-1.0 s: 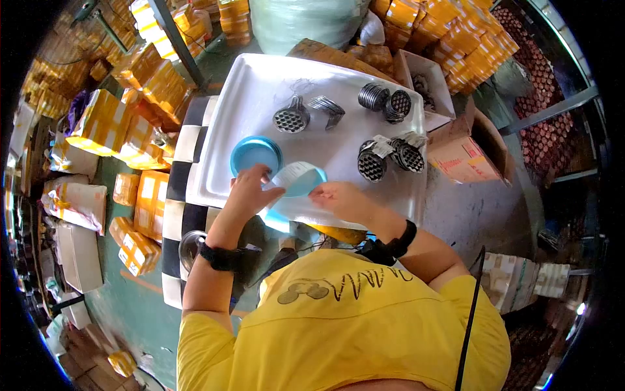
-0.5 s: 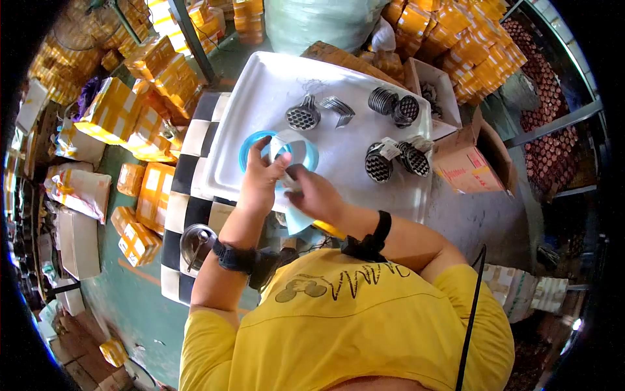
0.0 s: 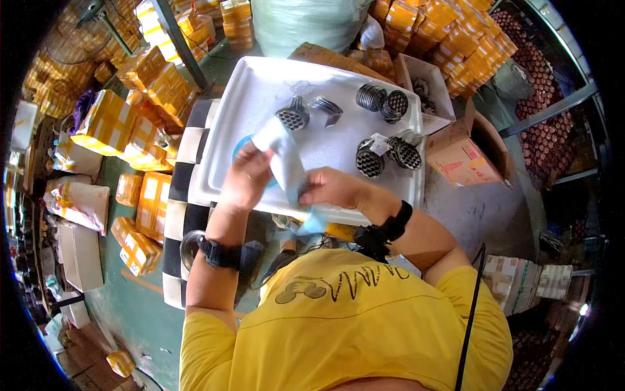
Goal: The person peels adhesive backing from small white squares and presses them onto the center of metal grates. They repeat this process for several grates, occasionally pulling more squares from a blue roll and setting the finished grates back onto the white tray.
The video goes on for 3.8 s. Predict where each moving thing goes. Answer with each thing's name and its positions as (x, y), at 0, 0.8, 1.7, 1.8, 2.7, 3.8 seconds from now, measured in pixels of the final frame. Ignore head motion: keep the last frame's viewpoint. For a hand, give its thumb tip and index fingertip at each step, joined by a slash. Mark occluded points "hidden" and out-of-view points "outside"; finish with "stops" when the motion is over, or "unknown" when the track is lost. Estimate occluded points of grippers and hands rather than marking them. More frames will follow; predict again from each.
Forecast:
blue label backing strip: (283, 161) (258, 168) (268, 155) (270, 154) (283, 156) (283, 156)
small white square label: hidden (281, 190) (293, 194) (294, 194) (402, 168) (346, 175)
round perforated metal grate: (290, 117) (290, 117) (290, 117) (290, 117) (291, 120) (321, 201)
left hand: (268, 151)/(272, 136) (266, 170)/(280, 166) (276, 167)/(290, 176) (275, 168)/(290, 174) (287, 114)/(271, 110) (319, 182)/(326, 179)
right hand: (301, 203)/(292, 198) (292, 187)/(288, 164) (303, 176)/(301, 171) (305, 172)/(304, 168) (408, 182)/(414, 168) (354, 175)/(351, 165)

